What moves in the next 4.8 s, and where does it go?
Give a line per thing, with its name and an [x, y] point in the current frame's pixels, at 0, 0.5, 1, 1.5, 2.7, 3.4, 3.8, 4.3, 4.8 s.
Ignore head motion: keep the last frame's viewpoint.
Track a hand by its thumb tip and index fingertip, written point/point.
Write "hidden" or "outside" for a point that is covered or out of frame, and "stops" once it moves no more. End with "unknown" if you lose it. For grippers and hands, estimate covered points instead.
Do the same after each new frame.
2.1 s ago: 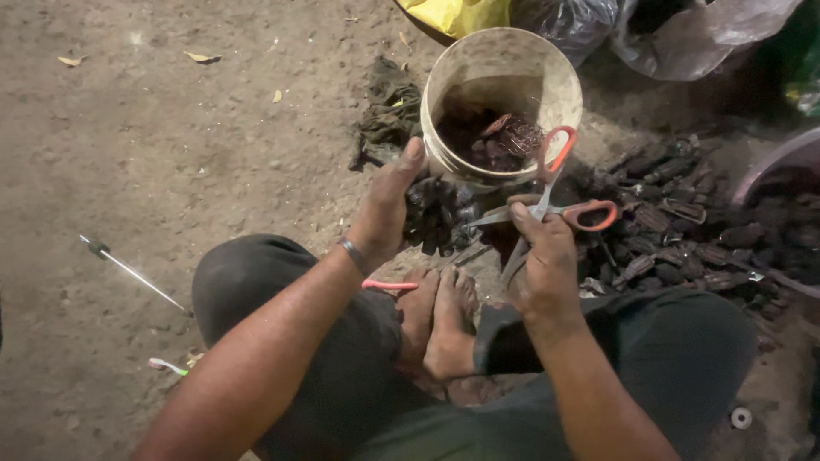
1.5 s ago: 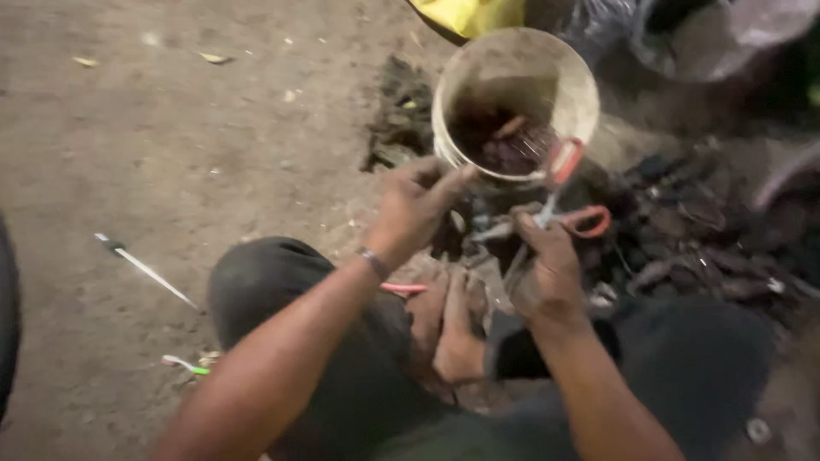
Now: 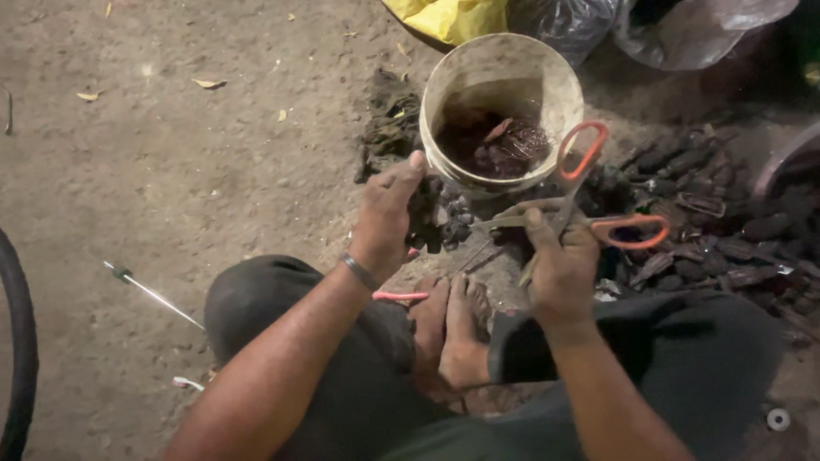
orange-handled scissors: [559, 222] [534, 222] [520, 212] [527, 206] [486, 192] [506, 205] [537, 203] stops
dark round motor stator with coils: [438, 213] [452, 222] [454, 224] [461, 211] [446, 199] [456, 208] [479, 201] [471, 204] [469, 202]
left hand: [417, 159]/[443, 173] [459, 183]/[453, 197] [466, 203]/[457, 202] [473, 197]/[459, 179] [456, 190]/[440, 182] [443, 183]/[454, 178] [460, 204]/[468, 186] [463, 209]/[467, 185] [470, 215]/[469, 186]
right hand: [532, 210]/[522, 208] [509, 215]/[493, 217] [505, 206]/[497, 222] [514, 191]/[503, 204] [469, 198]/[479, 211] [469, 218]/[476, 214] [496, 217]/[507, 195] [487, 218]/[500, 187] [487, 216]/[502, 187]

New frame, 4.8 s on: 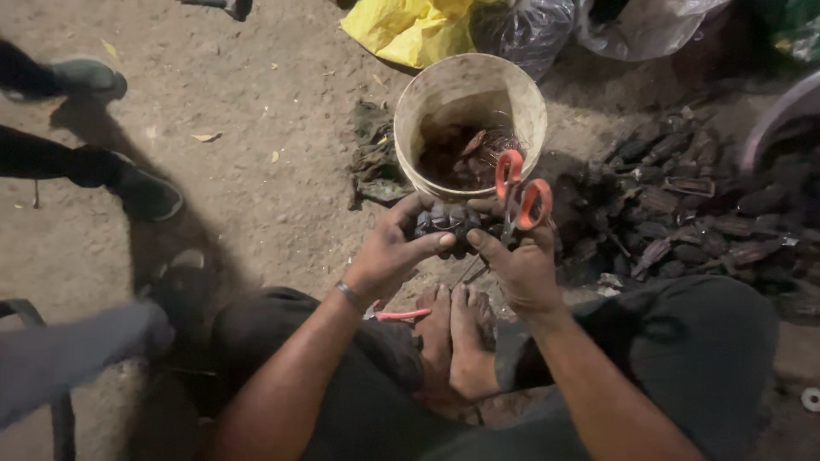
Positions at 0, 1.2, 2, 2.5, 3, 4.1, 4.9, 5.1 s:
orange-handled scissors: [511, 220] [513, 214] [506, 211] [577, 209] [568, 221] [517, 206] [507, 264] [479, 262]
dark round motor stator with coils: [451, 225] [451, 231] [452, 229] [445, 214] [455, 226] [457, 257] [446, 242] [438, 233]
left hand: [453, 238]/[450, 211] [418, 190]/[442, 222] [443, 220]/[444, 205] [430, 221]/[430, 185] [442, 231]/[445, 195] [445, 255]/[462, 229] [450, 224]/[455, 209] [444, 219]/[450, 202]
right hand: [470, 237]/[479, 208] [479, 240]/[503, 200] [484, 229]/[477, 209] [544, 195]/[528, 193] [512, 219]/[509, 204] [497, 208]/[487, 223] [461, 245]/[463, 233] [463, 242]/[457, 233]

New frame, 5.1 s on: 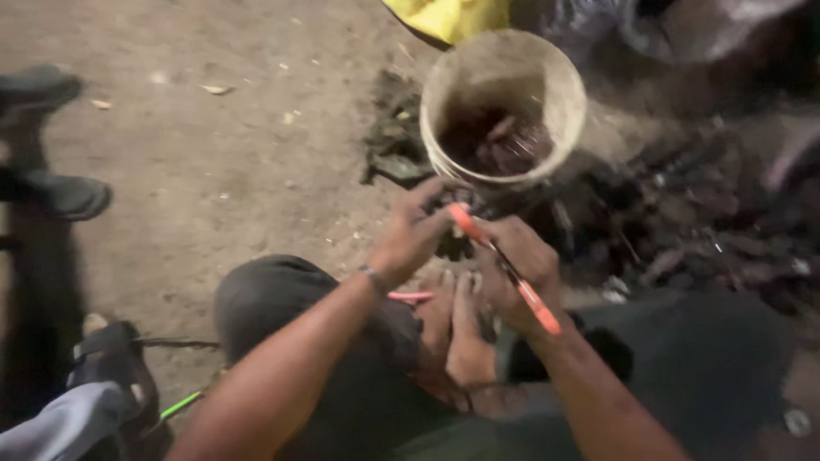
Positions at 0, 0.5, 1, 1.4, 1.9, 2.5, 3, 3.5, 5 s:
orange-handled scissors: [500, 260] [535, 211] [542, 208] [541, 187] [540, 205] [481, 205] [503, 196] [475, 235] [462, 272]
dark round motor stator with coils: [455, 224] [479, 224] [474, 233] [446, 195] [434, 196] [434, 192] [401, 166] [384, 175] [389, 197]
left hand: [463, 210]/[471, 193] [478, 196]/[485, 189] [479, 215]/[480, 214] [459, 179]/[454, 180] [443, 171]/[439, 175] [441, 173]/[429, 168] [410, 162]/[399, 130] [356, 146]/[372, 131] [350, 144]/[390, 157]
right hand: [484, 237]/[480, 228] [530, 200]/[516, 202] [536, 196]/[519, 211] [525, 195]/[518, 213] [540, 211]/[528, 199] [478, 250]/[473, 216] [512, 220]/[492, 228] [502, 263]/[464, 223] [475, 320]/[452, 283]

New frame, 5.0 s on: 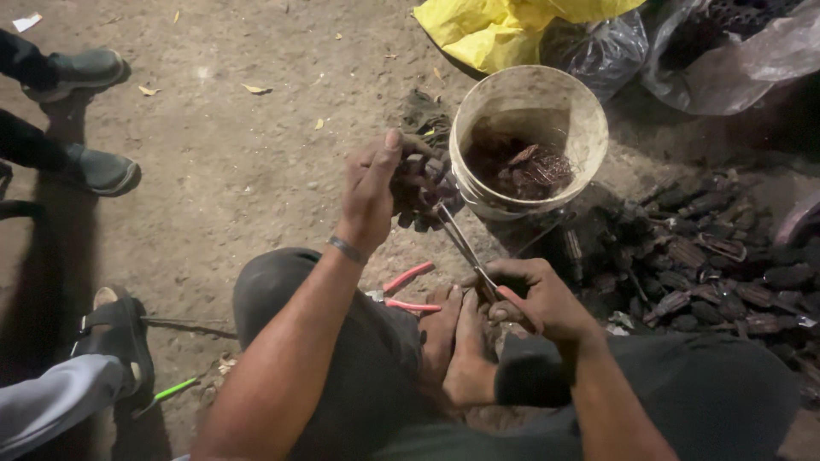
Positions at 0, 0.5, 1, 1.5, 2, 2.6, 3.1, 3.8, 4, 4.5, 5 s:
orange-handled scissors: [482, 271] [485, 265] [478, 256] [513, 236] [470, 272] [468, 289] stops
dark round motor stator with coils: [420, 190] [447, 211] [448, 215] [427, 190] [443, 209] [461, 228] [458, 223] [451, 213] [445, 207] [468, 217] [468, 211]
left hand: [392, 134]/[425, 152] [432, 155]/[461, 180] [425, 155]/[450, 181] [381, 136]/[416, 164] [422, 154]/[435, 183] [457, 179]/[452, 206] [454, 183]/[449, 200] [457, 181]/[434, 183] [452, 177]/[435, 180] [456, 183]/[450, 193] [475, 187]/[459, 190]
right hand: [490, 320]/[469, 285] [488, 300]/[473, 283] [467, 288]/[467, 280] [482, 262]/[497, 254] [452, 276]/[456, 245] [479, 229]/[488, 212] [494, 211]/[487, 214] [497, 229]/[493, 230] [510, 218]/[504, 223] [515, 209]/[515, 209] [480, 225]/[478, 215]

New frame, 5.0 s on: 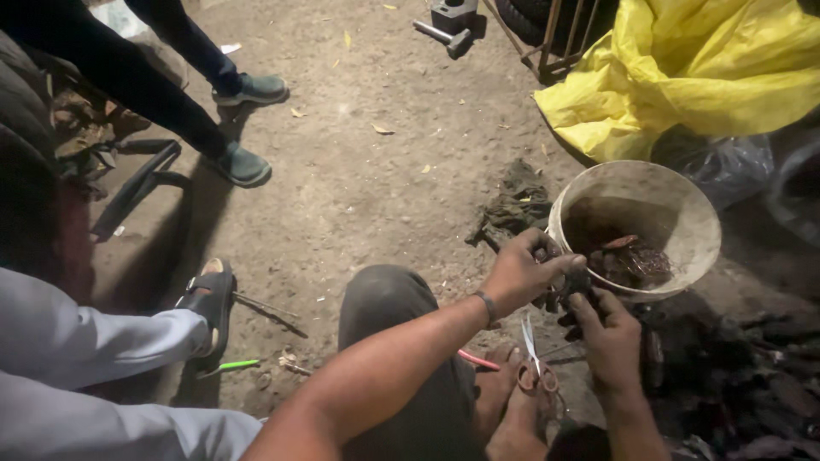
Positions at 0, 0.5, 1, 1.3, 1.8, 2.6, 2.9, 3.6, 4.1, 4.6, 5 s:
dark round motor stator with coils: [564, 282] [567, 282] [558, 281] [558, 280] [553, 283] [557, 301] [557, 297] [560, 293] [566, 311] [572, 295] [566, 274]
left hand: [580, 261]/[560, 260] [581, 265]/[562, 246] [568, 271]/[557, 252] [569, 273]/[560, 257] [559, 264]/[557, 250] [564, 301]/[564, 285] [565, 289]/[563, 277] [560, 288]/[561, 270] [566, 269]/[579, 287] [567, 289]/[574, 264] [572, 276]/[562, 254]
right hand: [573, 298]/[570, 289] [570, 301]/[573, 278] [577, 313]/[593, 300] [581, 306]/[585, 303] [592, 300]/[595, 290] [615, 314]/[613, 297] [618, 299]/[619, 289] [569, 309]/[578, 289] [599, 334]/[610, 304] [613, 312]/[618, 298] [526, 321]/[534, 305]

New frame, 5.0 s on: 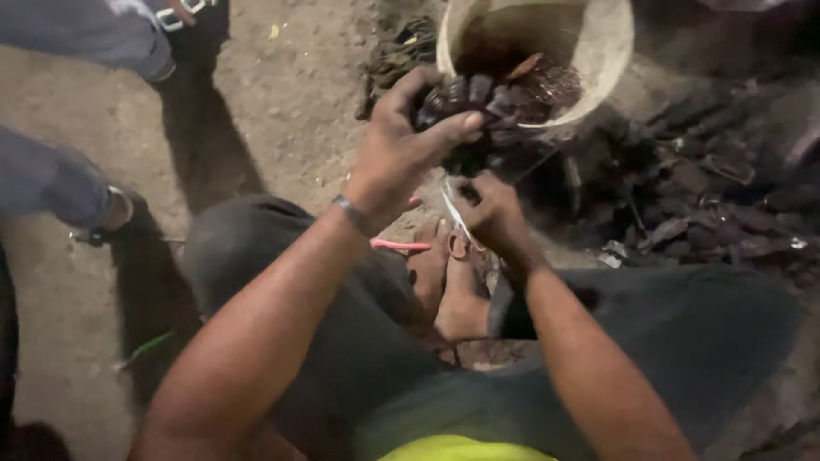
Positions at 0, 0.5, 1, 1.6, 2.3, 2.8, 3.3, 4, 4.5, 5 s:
dark round motor stator with coils: [468, 123] [452, 101] [434, 85] [427, 126] [448, 136] [448, 143] [439, 152] [453, 154] [444, 159] [459, 166]
red-handled pliers: [384, 242] [383, 226] [432, 210] [538, 194] [484, 213] [487, 217] [488, 226] [509, 220] [492, 209] [515, 218]
left hand: [475, 124]/[458, 96] [459, 108]/[443, 76] [440, 92]/[436, 74] [444, 133]/[427, 116] [460, 148]/[453, 120] [459, 147]/[452, 117] [453, 148]/[449, 134] [453, 143]/[477, 133] [469, 141]/[471, 127] [461, 135]/[483, 124]
right hand: [439, 192]/[444, 170] [356, 220]/[358, 170] [437, 211]/[451, 214] [509, 258]/[498, 236] [469, 276]/[460, 236] [465, 257]/[467, 239] [479, 282]/[471, 261] [493, 281]/[484, 265] [484, 250]/[481, 236] [503, 270]/[506, 232]

